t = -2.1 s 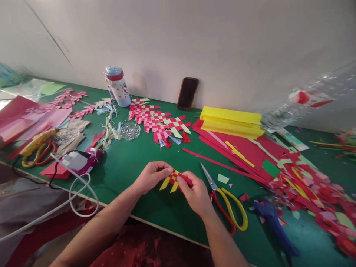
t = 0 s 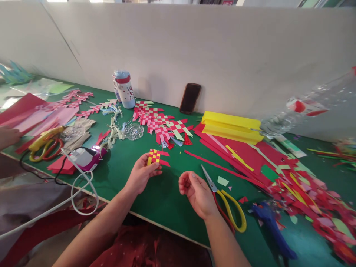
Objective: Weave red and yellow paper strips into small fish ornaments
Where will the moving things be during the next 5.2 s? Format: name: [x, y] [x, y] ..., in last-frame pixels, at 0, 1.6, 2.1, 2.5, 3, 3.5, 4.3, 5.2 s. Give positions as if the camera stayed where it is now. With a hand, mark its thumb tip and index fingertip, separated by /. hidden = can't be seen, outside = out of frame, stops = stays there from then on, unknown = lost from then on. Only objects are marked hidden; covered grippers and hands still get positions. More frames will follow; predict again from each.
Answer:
red and yellow woven paper fish: [156, 158] [175, 180] [177, 182] [179, 175] [170, 167] [141, 133] [149, 142] [150, 155]
left hand: [162, 162]/[157, 158] [161, 165]/[163, 157] [176, 181]/[181, 176] [176, 171]/[176, 166] [170, 163]/[168, 155] [137, 134]/[135, 133] [143, 141]/[143, 137] [143, 155]/[151, 145]

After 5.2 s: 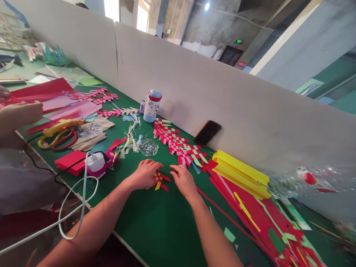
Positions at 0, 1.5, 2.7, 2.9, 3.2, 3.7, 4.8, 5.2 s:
scissors with red and yellow handles: [222, 256] [222, 256] [222, 256] [220, 258] [214, 261] [195, 241] [196, 235] [203, 234]
long red paper strip: [228, 218] [228, 218] [228, 218] [228, 218] [228, 218] [228, 218] [224, 247] [258, 264]
left hand: [153, 177]/[164, 168] [150, 191]/[156, 190] outside outside outside outside [186, 259]/[187, 265] [195, 256]/[196, 262]
right hand: [170, 171]/[171, 167] [201, 185]/[196, 180] outside outside outside [231, 251]/[229, 228] [228, 253]/[225, 250] [313, 258]/[320, 253]

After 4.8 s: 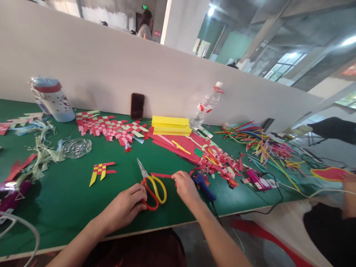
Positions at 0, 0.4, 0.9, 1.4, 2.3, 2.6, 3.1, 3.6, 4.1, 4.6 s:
scissors with red and yellow handles: [150, 183] [154, 179] [152, 175] [149, 175] [158, 163] stops
long red paper strip: [166, 176] [182, 170] [176, 171] [173, 167] [166, 153] [157, 153] [164, 153] [175, 155] stops
left hand: [143, 202]/[144, 205] [148, 196]/[149, 198] [147, 192]/[148, 197] [145, 194]/[145, 195] [114, 186]/[113, 172] [115, 189]/[111, 174] [110, 174]/[108, 165] [129, 166]/[133, 163] [128, 168]/[133, 167] [128, 169]/[133, 169]
right hand: [174, 177]/[173, 177] [209, 148]/[212, 143] [182, 170]/[180, 165] [183, 167]/[184, 170] [175, 151]/[175, 151] [163, 154]/[160, 155] [168, 162]/[161, 160] [193, 147]/[194, 143] [195, 148]/[197, 145] [190, 147]/[192, 144]

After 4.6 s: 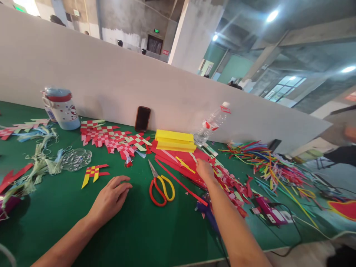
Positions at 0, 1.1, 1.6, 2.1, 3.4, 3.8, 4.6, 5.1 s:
pale green paper strip: [194, 157] [208, 155] [194, 157] [200, 163] stops
pink paper strip: [170, 156] [170, 156] [170, 156] [166, 153] hidden [163, 161] [189, 142] [193, 169]
right hand: [193, 164]/[196, 161] [215, 158]/[214, 155] [196, 161]/[197, 157] [169, 158]/[170, 154] unknown

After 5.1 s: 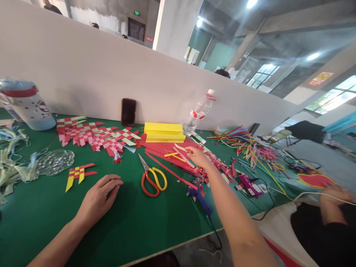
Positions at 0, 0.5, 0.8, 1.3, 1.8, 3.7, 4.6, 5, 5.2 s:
folded yellow paper sheet: [164, 133] [163, 132] [163, 128] [173, 103] [168, 117] [163, 144] [163, 144] [163, 144] [159, 140]
left hand: [118, 185]/[122, 184] [119, 184]/[124, 184] [117, 181]/[123, 181] [119, 182]/[126, 182] [121, 181]/[127, 179] [136, 192]/[139, 181] [94, 192]/[88, 177] [104, 182]/[100, 168] [131, 189]/[135, 176]
right hand: [185, 152]/[184, 149] [175, 138]/[177, 132] [166, 131]/[168, 127] [179, 114]/[182, 109] [170, 126]/[171, 121] [116, 214]/[121, 185] [147, 213]/[143, 203] [167, 158]/[166, 149] [171, 147]/[171, 134]

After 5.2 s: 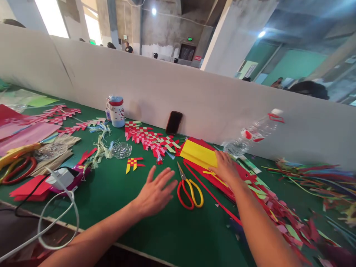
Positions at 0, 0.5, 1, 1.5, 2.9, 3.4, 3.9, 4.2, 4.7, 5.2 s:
folded yellow paper sheet: [201, 155] [217, 133] [200, 141] [203, 142] stops
red paper sheet: [214, 171] [214, 171] [214, 171] [214, 171] [214, 171] [222, 166] [211, 164] [205, 162] [219, 144] [169, 192]
pale green paper strip: hidden hidden hidden [222, 168] [231, 174] stops
left hand: [170, 193]/[175, 182] [171, 198]/[180, 193] [168, 193]/[177, 195] [168, 195]/[175, 198] [167, 195]/[174, 200] [167, 196]/[174, 200] [167, 196]/[174, 200] [167, 196]/[174, 200] [170, 192]/[176, 187] [157, 230]/[166, 207]
right hand: [211, 166]/[214, 152] [223, 148]/[225, 143] [211, 147]/[214, 142] [222, 172]/[222, 168] [192, 168]/[193, 163] [196, 163]/[197, 159] unknown

